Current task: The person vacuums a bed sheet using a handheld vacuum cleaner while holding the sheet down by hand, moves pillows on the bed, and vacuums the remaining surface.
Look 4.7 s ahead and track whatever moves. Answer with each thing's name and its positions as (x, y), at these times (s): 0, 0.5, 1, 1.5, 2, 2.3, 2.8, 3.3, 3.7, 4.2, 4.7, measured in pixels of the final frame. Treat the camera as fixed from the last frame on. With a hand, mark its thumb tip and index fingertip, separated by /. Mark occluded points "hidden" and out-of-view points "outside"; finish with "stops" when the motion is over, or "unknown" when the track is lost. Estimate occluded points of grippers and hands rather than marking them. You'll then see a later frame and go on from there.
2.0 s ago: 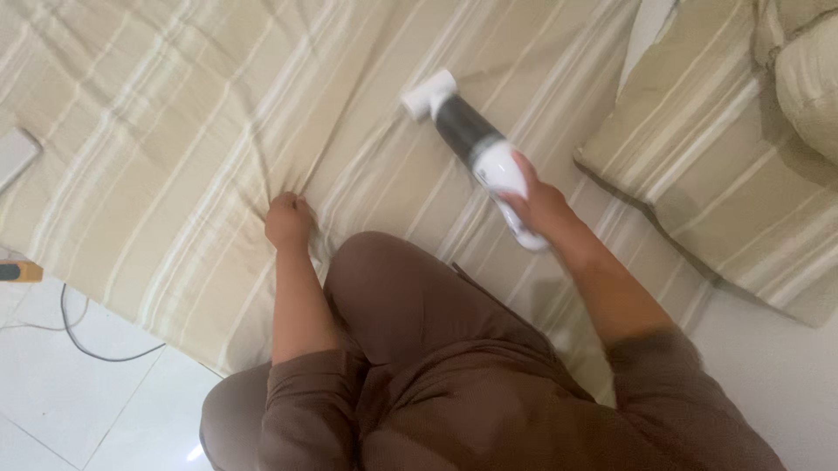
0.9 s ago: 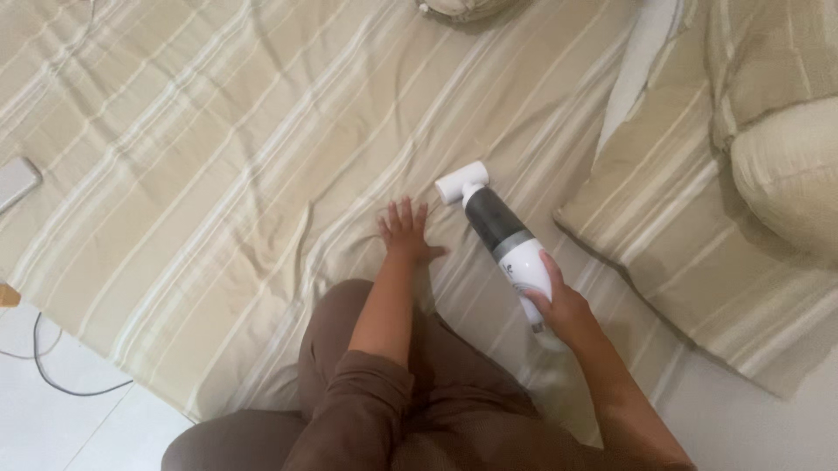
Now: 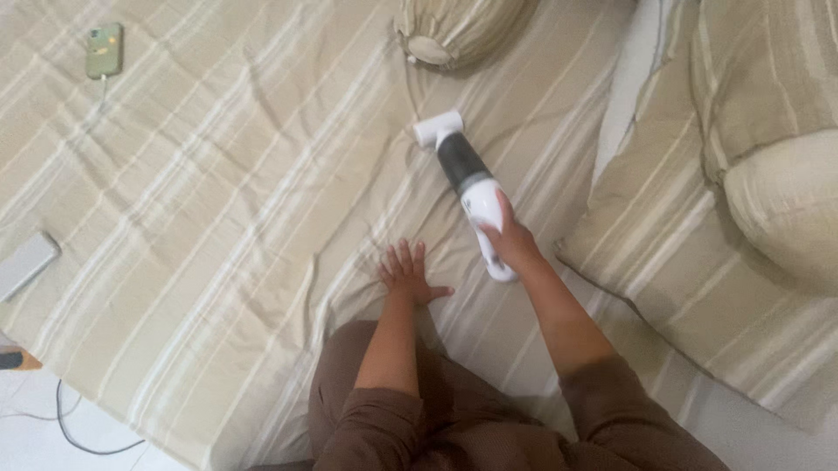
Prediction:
white and grey handheld vacuum cleaner: (474, 187) (515, 261) (472, 118) (511, 190) (539, 212) (515, 113) (507, 122) (460, 229) (390, 117) (371, 113) (431, 227)
right hand: (482, 226)/(502, 191) (539, 306)/(551, 267) (474, 146)/(494, 113) (517, 230)/(537, 196) (549, 252)/(568, 219) (519, 145)/(539, 112) (509, 156)/(533, 124) (479, 268)/(491, 230) (406, 144)/(415, 106) (390, 146)/(399, 110) (456, 257)/(457, 215)

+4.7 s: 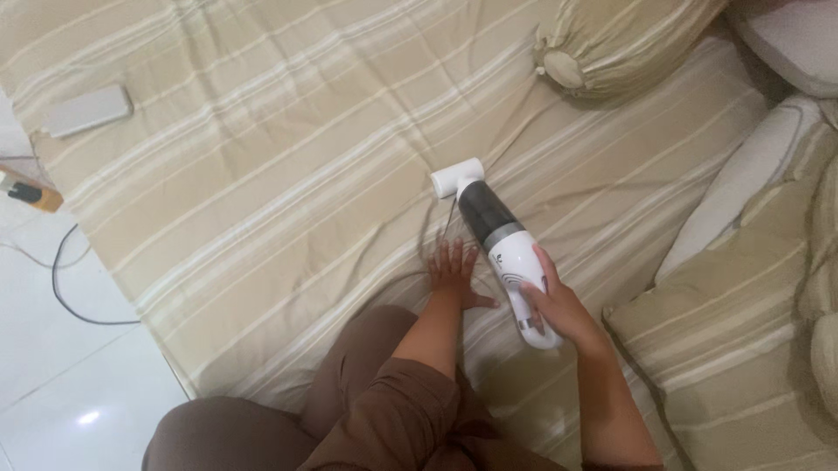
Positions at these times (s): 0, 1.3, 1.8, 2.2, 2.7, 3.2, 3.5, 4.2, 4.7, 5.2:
white and grey handheld vacuum cleaner: (507, 243) (464, 234) (360, 147) (329, 133) (408, 278) (312, 189) (241, 140) (366, 260) (182, 197) (199, 208)
left hand: (497, 309)/(473, 247) (411, 255)/(407, 244) (330, 281)/(306, 277) (316, 276)/(296, 273) (312, 277)/(307, 275) (332, 294)/(307, 271) (334, 295)/(311, 272) (332, 296)/(304, 275) (331, 295)/(311, 279) (333, 296)/(314, 280)
right hand: (522, 283)/(536, 242) (485, 272)/(498, 231) (382, 182)/(392, 142) (345, 166)/(357, 124) (433, 310)/(438, 264) (344, 219)/(346, 176) (266, 170)/(268, 126) (400, 292)/(400, 245) (224, 219)/(213, 176) (239, 231)/(229, 188)

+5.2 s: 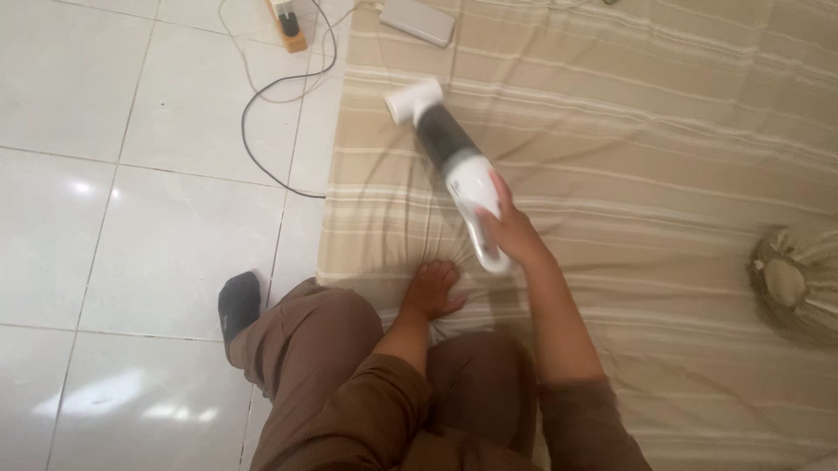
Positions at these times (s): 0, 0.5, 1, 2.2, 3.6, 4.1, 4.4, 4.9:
white and grey handheld vacuum cleaner: (462, 167) (548, 291) (536, 89) (640, 155) (699, 130) (759, 81) (681, 168) (717, 162)
left hand: (463, 300)/(456, 274) (467, 292)/(458, 271) (484, 191)/(471, 138) (542, 153)/(525, 93) (629, 124)/(632, 73) (630, 127)/(624, 84) (594, 144)/(600, 93) (600, 140)/(598, 92)
right hand: (477, 210)/(495, 171) (562, 342)/(583, 309) (530, 128)/(562, 99) (629, 187)/(657, 177) (679, 148)/(707, 154) (735, 92)/(761, 105) (673, 178)/(683, 196) (703, 169)/(719, 187)

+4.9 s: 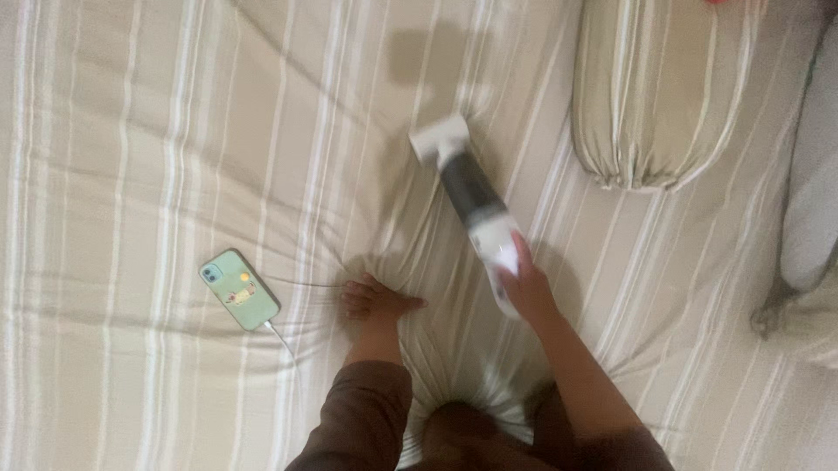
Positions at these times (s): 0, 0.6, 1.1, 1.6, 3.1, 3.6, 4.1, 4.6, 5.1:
white and grey handheld vacuum cleaner: (484, 220) (492, 176) (635, 357) (546, 252) (680, 257) (683, 257) (678, 270) (590, 234) (573, 141)
beige striped bolster pillow: (661, 81) (661, 81) (661, 81) (661, 81) (641, 92) outside (423, 23) stops
left hand: (424, 303)/(359, 276) (419, 309)/(351, 283) (510, 366)/(493, 347) (491, 379)/(477, 369) (648, 172)/(598, 175) (440, 58)/(393, 60) (496, 308)/(452, 286) (528, 317)/(452, 303) (520, 314)/(448, 299)
right hand: (500, 268)/(517, 232) (507, 217)/(524, 174) (655, 399)/(661, 358) (548, 285)/(568, 247) (668, 297)/(694, 279) (673, 299)/(697, 279) (676, 318)/(694, 293) (601, 282)/(620, 249) (580, 186)/(605, 146)

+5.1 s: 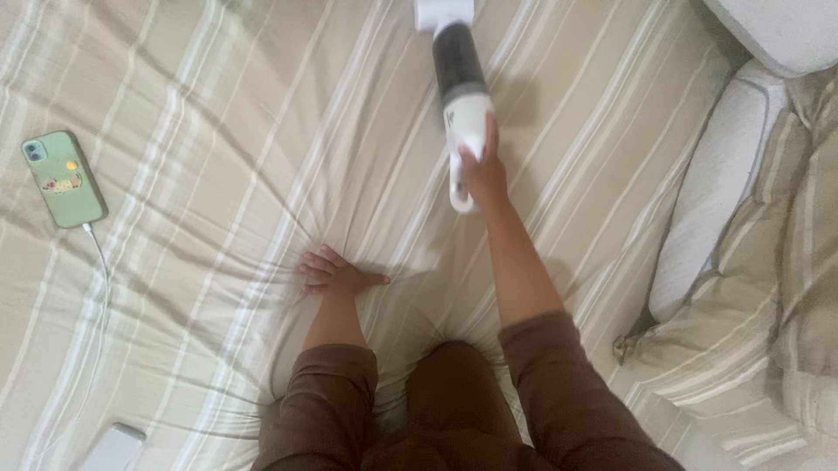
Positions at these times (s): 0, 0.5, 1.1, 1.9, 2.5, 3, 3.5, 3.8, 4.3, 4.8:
white and grey handheld vacuum cleaner: (463, 99) (521, 271) (529, 91) (539, 197) (494, 5) (579, 191) (566, 105) (576, 6) (564, 140) (557, 161)
left hand: (388, 278)/(318, 247) (393, 277)/(317, 245) (446, 232)/(375, 192) (430, 203)/(368, 194) stops
right hand: (465, 150)/(494, 114) (524, 315)/(549, 287) (515, 138)/(549, 110) (545, 243)/(565, 217) (488, 61)/(518, 19) (581, 235)/(608, 210) (559, 157)/(587, 134) (563, 46)/(606, 9) (557, 191)/(588, 169) (546, 206)/(578, 188)

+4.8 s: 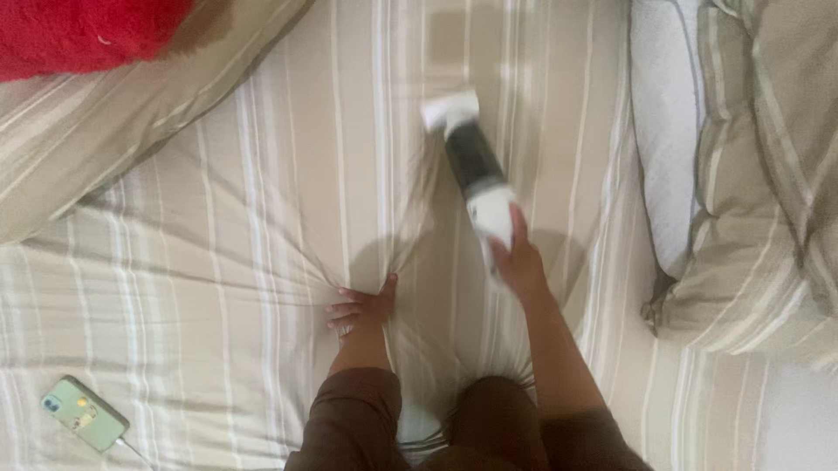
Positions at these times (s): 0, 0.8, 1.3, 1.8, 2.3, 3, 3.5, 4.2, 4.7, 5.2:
white and grey handheld vacuum cleaner: (483, 190) (475, 98) (517, 316) (499, 269) (503, 309) (495, 255) (520, 296) (546, 285) (559, 321) (586, 366)
left hand: (392, 273)/(334, 288) (392, 272)/(333, 288) (392, 276)/(332, 290) (408, 360)/(377, 333) (417, 372)/(393, 347) (417, 355)/(413, 349) (421, 348)/(411, 342) (431, 361)/(413, 343) (433, 366)/(411, 346) (482, 381)/(435, 338)
right hand: (494, 239)/(518, 205) (481, 144)/(507, 103) (535, 370)/(552, 331) (506, 309)/(530, 272) (509, 348)/(531, 313) (499, 292)/(525, 257) (526, 339)/(549, 305) (550, 323)/(578, 288) (558, 360)/(585, 330) (589, 407)/(614, 377)

